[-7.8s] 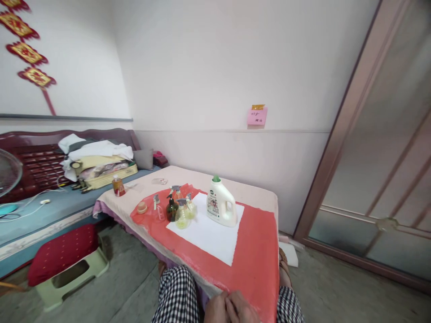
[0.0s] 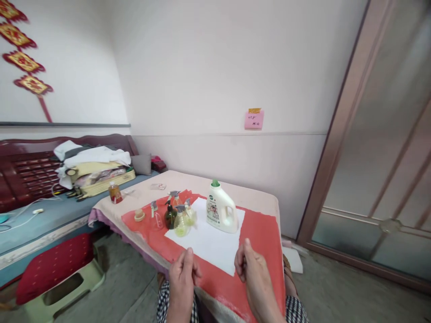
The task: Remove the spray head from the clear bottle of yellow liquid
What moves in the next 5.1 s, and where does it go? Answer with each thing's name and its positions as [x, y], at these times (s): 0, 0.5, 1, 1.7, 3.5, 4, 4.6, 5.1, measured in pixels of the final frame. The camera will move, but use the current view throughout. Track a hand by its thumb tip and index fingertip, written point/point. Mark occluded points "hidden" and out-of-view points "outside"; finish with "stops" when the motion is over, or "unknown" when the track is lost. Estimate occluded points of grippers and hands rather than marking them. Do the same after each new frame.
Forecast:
clear yellow ribbed bottle: [181, 227] [181, 227] [181, 227] [181, 227] [222, 208] [228, 214] [222, 222] [221, 223]
grey and pale green trigger spray head: [181, 210] [181, 210] [181, 210] [181, 210] [205, 199] [214, 195] [206, 201] [212, 202]
left hand: [191, 250]/[197, 270] [194, 256]/[203, 284] [198, 258]/[203, 279] [188, 282]/[190, 281] [222, 213]/[215, 205] [227, 214]/[227, 210] [212, 207]/[213, 212] [219, 210]/[220, 216]

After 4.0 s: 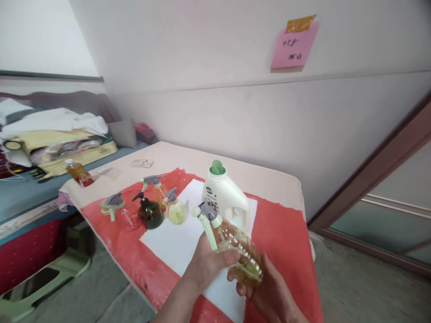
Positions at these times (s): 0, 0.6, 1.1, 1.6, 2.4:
clear yellow ribbed bottle: [241, 255] [226, 258] [222, 274] [227, 259] [204, 239]
grey and pale green trigger spray head: [207, 214] [190, 218] [202, 230] [150, 216] [149, 207]
left hand: [237, 248]/[235, 227] [207, 217]/[208, 226] [220, 231]/[221, 241] [166, 205]/[172, 212] [168, 201]/[170, 209]
right hand: [258, 250]/[237, 243] [224, 278]/[238, 249] [223, 293]/[224, 247] [231, 275]/[236, 243] [204, 250]/[214, 227]

